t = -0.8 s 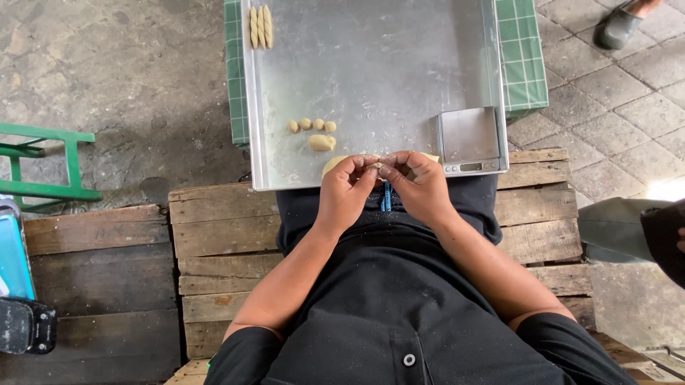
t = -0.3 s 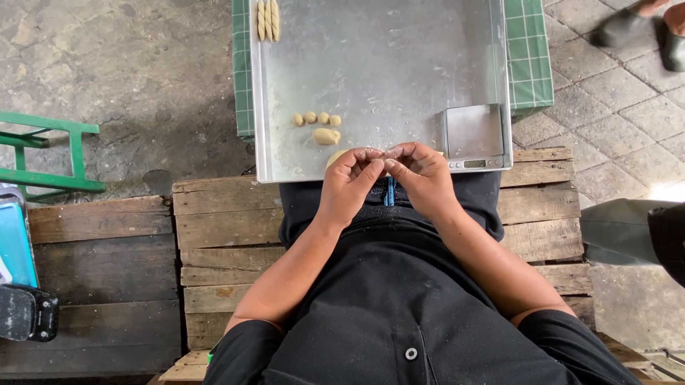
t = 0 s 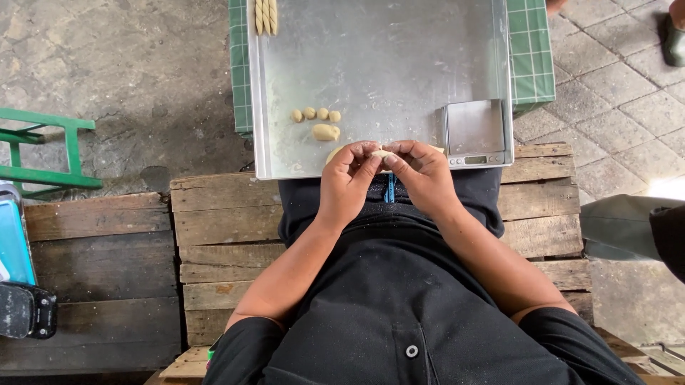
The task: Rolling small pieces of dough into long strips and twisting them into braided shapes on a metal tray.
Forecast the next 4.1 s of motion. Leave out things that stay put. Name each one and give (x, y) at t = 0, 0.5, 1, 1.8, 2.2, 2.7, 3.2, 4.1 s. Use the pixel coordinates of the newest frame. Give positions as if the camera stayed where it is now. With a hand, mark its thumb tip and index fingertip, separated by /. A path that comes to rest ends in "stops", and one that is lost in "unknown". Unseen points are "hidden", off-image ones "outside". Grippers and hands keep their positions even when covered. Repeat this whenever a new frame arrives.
small piece of dough: (382, 154) (376, 147) (398, 161) (422, 133) hidden hidden hidden hidden
left hand: (375, 155)/(374, 146) (375, 153)/(362, 131) (392, 163)/(397, 154) (409, 208)/(409, 113) (369, 166)/(375, 89) (327, 132)/(384, 89) (309, 100)/(321, 68) (304, 110)/(346, 70)
right hand: (384, 157)/(386, 150) (382, 154)/(387, 148) (411, 127)/(406, 106) (462, 124)/(430, 37) (449, 141)/(435, 48) (419, 84)/(425, 6) (348, 119)/(383, 49) (353, 73)/(376, 20)

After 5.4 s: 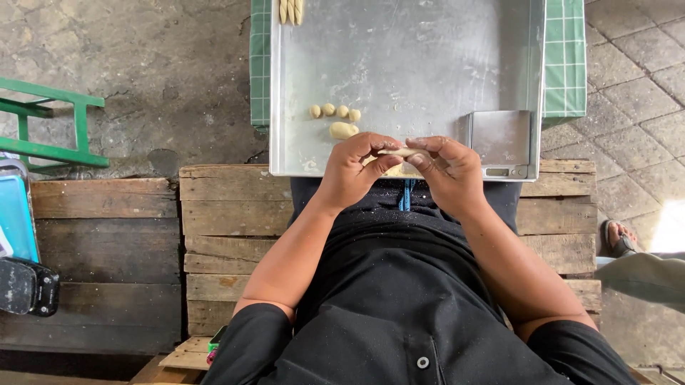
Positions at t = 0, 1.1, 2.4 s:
small piece of dough: (402, 153) hidden outside
left hand: (404, 158)/(400, 144) (351, 67)/(363, 17) (300, 34)/outside
right hand: (409, 157)/(411, 148) (389, 76)/(388, 10) outside

